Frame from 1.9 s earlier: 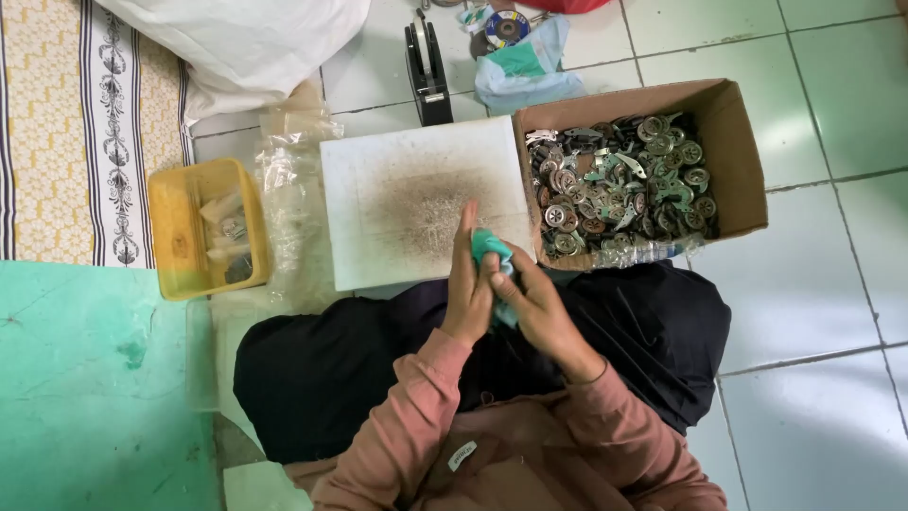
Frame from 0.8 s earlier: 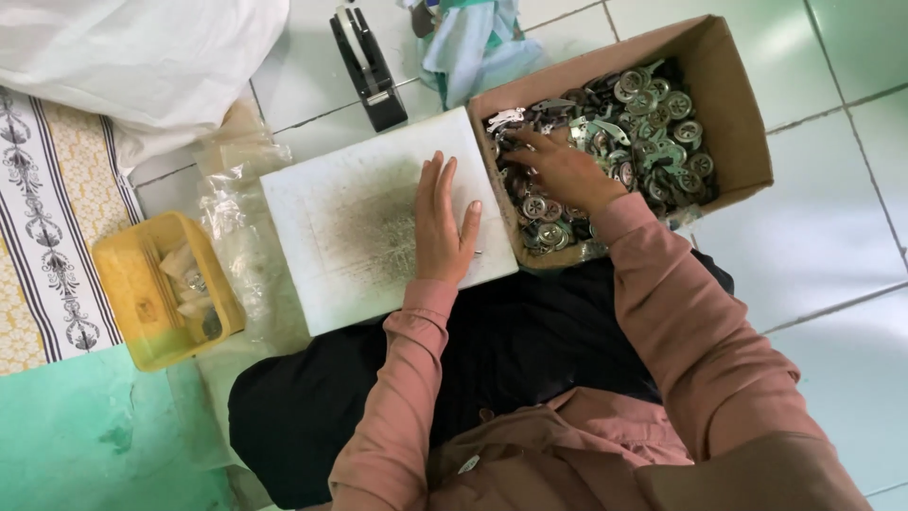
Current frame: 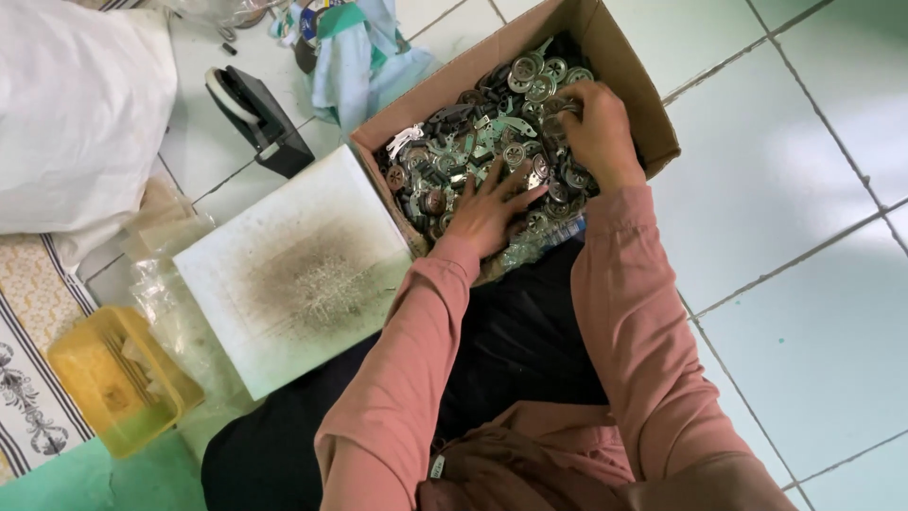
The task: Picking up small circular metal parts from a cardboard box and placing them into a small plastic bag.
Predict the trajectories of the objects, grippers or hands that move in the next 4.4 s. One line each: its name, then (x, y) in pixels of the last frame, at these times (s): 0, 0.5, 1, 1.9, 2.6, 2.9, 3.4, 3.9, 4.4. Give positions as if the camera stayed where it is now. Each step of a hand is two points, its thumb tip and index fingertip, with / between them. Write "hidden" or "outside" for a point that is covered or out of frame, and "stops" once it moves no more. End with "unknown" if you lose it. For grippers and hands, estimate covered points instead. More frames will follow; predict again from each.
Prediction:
handful of round metal parts: hidden hidden hidden (432, 126) (428, 150) (429, 153) (433, 146) stops
left hand: (509, 222)/(548, 187) (446, 152)/(454, 149) (450, 140)/(456, 119) (422, 129)/(433, 120) (424, 120)/(432, 140) (431, 129)/(431, 129) (432, 131)/(439, 111) (434, 130)/(447, 115) (442, 140)/(440, 111)
right hand: (562, 113)/(557, 99) (510, 161)/(506, 107) (523, 106)/(508, 87) (494, 90)/(487, 79) (523, 119)/(500, 89) (484, 137)/(485, 128) (504, 93)/(499, 96) (460, 108)/(457, 97) (502, 145)/(500, 148)

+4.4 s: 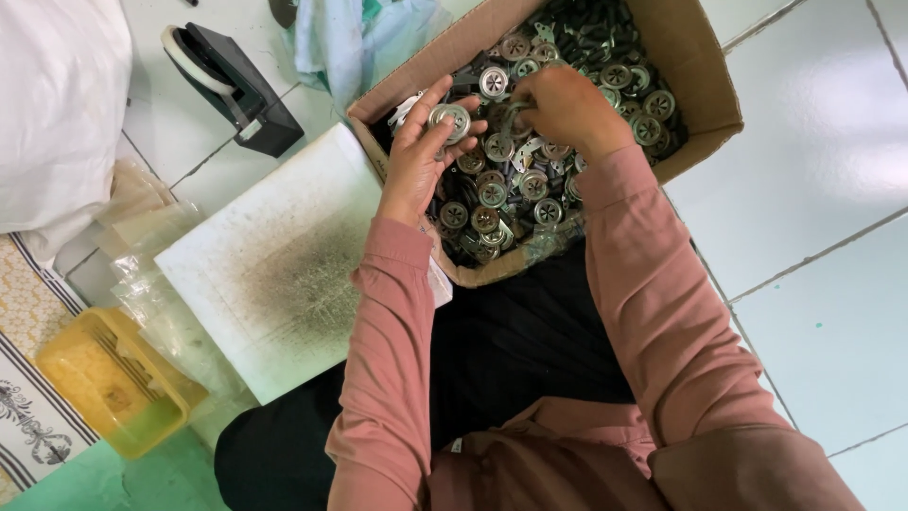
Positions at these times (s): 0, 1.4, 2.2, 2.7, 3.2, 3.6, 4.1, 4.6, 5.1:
handful of round metal parts: (450, 124) (471, 132) (455, 127) (447, 117) stops
left hand: (454, 118)/(449, 80) (468, 114)/(468, 96) (445, 98)/(455, 100) (450, 113)/(447, 78) stops
right hand: (522, 117)/(520, 120) (472, 93)/(466, 97) (489, 167)/(489, 151) (470, 138)/(473, 130) (531, 124)/(523, 118) (545, 43)/(539, 40) (536, 59)/(525, 53) (505, 129)/(510, 100) (510, 130)/(507, 115)

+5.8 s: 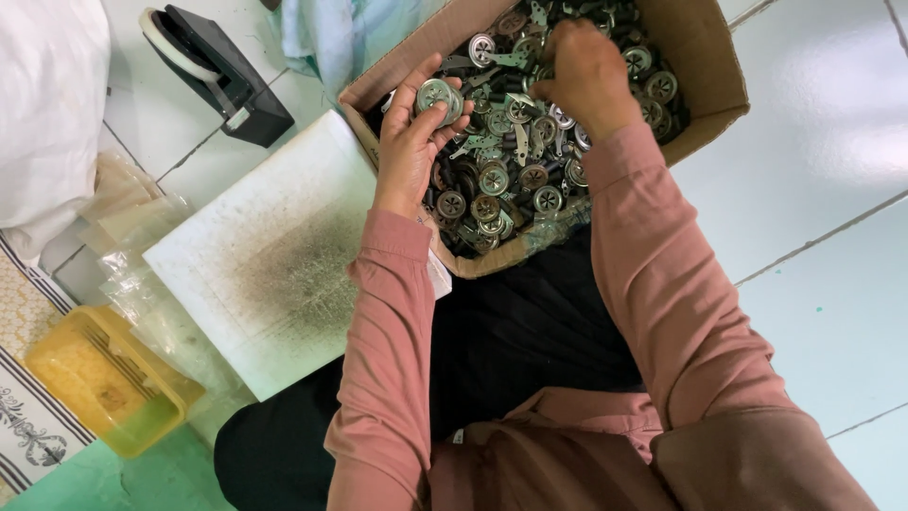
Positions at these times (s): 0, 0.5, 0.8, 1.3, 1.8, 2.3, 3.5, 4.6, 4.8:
handful of round metal parts: (438, 101) (437, 102) (433, 104) (382, 283) (293, 339) (246, 350) (249, 345) (236, 351) (241, 348)
round slotted metal disc: hidden hidden (530, 77) (408, 234) (292, 319) (257, 247) (234, 285) stops
round slotted metal disc: hidden hidden hidden hidden hidden hidden hidden (259, 272) (240, 300)
left hand: (445, 105)/(439, 60) (445, 102)/(438, 62) (441, 104)/(434, 62) (351, 279)/(368, 241) (273, 337)/(276, 306) (227, 357)/(218, 317) (233, 350)/(217, 319) (229, 352)/(222, 333) (233, 349)/(230, 332)
right hand: (527, 97)/(549, 63) (512, 112)/(519, 98) (529, 64)/(533, 66) (396, 238)/(397, 220) (286, 337)/(278, 315) (253, 253)/(247, 241) (231, 300)/(234, 290) (258, 262)/(254, 254) (226, 282)/(233, 275)

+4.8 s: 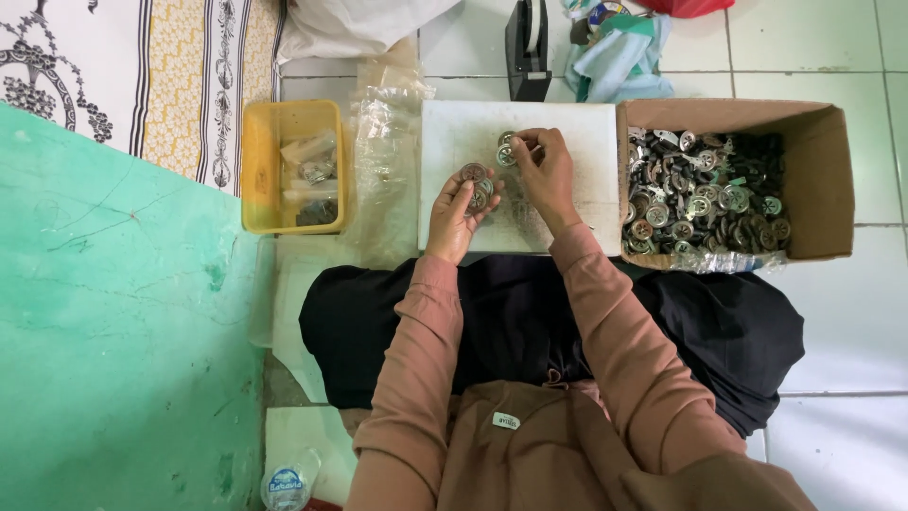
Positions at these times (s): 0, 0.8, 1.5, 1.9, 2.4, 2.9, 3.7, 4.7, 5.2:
round slotted metal disc: hidden hidden hidden hidden (474, 190) (505, 176) hidden (500, 178) (500, 178)
round slotted metal disc: hidden hidden hidden hidden hidden hidden (474, 189) (502, 190) (499, 189)
left hand: (471, 182)/(481, 170) (471, 189)/(460, 156) (459, 184)/(459, 154) (460, 185)/(459, 154) (459, 184)/(457, 153) (461, 186)/(453, 153) (454, 182)/(457, 158) stops
right hand: (518, 136)/(516, 137) (506, 159)/(511, 152) (466, 203)/(469, 177) (472, 198)/(470, 171) (478, 194)/(476, 180) (507, 176)/(514, 166) (466, 202)/(474, 179) (505, 185)/(509, 178) (483, 190)/(492, 174)

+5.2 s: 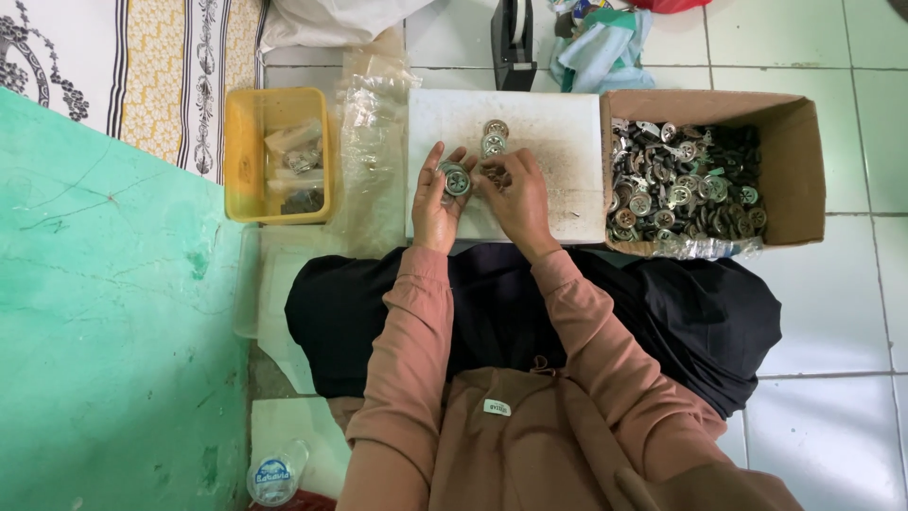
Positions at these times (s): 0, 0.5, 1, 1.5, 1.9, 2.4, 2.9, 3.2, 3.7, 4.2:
round slotted metal disc: hidden (490, 173) (490, 194) stops
round slotted metal disc: hidden hidden hidden hidden (462, 177) (477, 172) (478, 175) (476, 173) (482, 173) (529, 132)
left hand: (442, 172)/(442, 144) (444, 174)/(440, 145) (444, 173)/(441, 145) (442, 174)/(444, 147) (448, 175)/(444, 147) (464, 178)/(458, 151) (464, 176)/(462, 153) (472, 176)/(467, 154) (473, 175)/(467, 153) (464, 173)/(460, 151)
right hand: (474, 180)/(483, 164) (493, 167)/(497, 157) (495, 188)/(499, 182) (454, 194)/(456, 168) (466, 184)/(473, 169) (484, 169)/(483, 156) (482, 174)/(482, 154) (481, 180)/(483, 152) (475, 194)/(480, 154) (537, 128)/(541, 127)

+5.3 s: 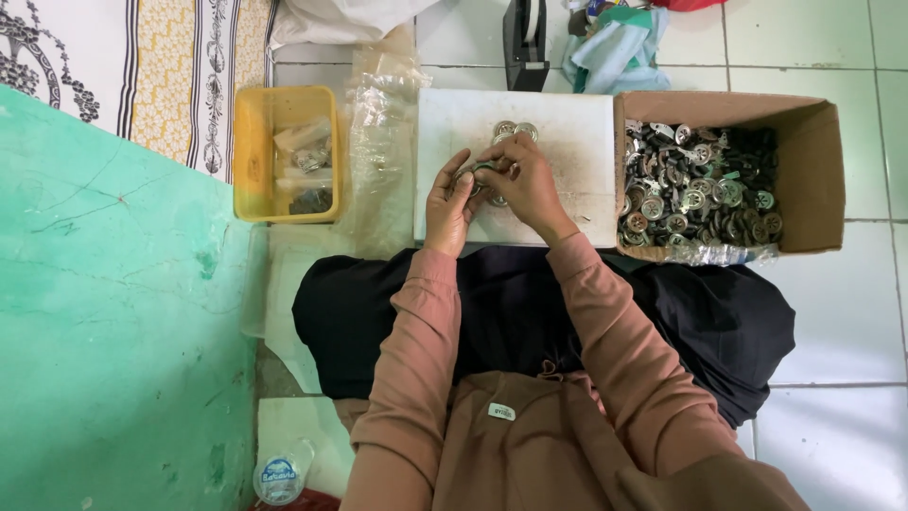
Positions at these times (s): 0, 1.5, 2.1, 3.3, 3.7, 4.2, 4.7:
round slotted metal disc: (482, 168) (522, 143) stops
round slotted metal disc: hidden hidden (470, 176) hidden (520, 156) stops
round slotted metal disc: hidden hidden hidden hidden (472, 182) (534, 162) (522, 169)
left hand: (471, 174)/(466, 153) (446, 172)/(449, 146) (448, 171)/(452, 146) (449, 170)/(449, 143) (453, 175)/(452, 148) (463, 179)/(455, 148) (463, 179)/(456, 148)
right hand: (474, 175)/(480, 157) (461, 187)/(461, 166) (478, 176)/(484, 162) (457, 185)/(472, 162) (463, 193)/(466, 167) (535, 161)/(544, 152) (521, 163)/(527, 158)

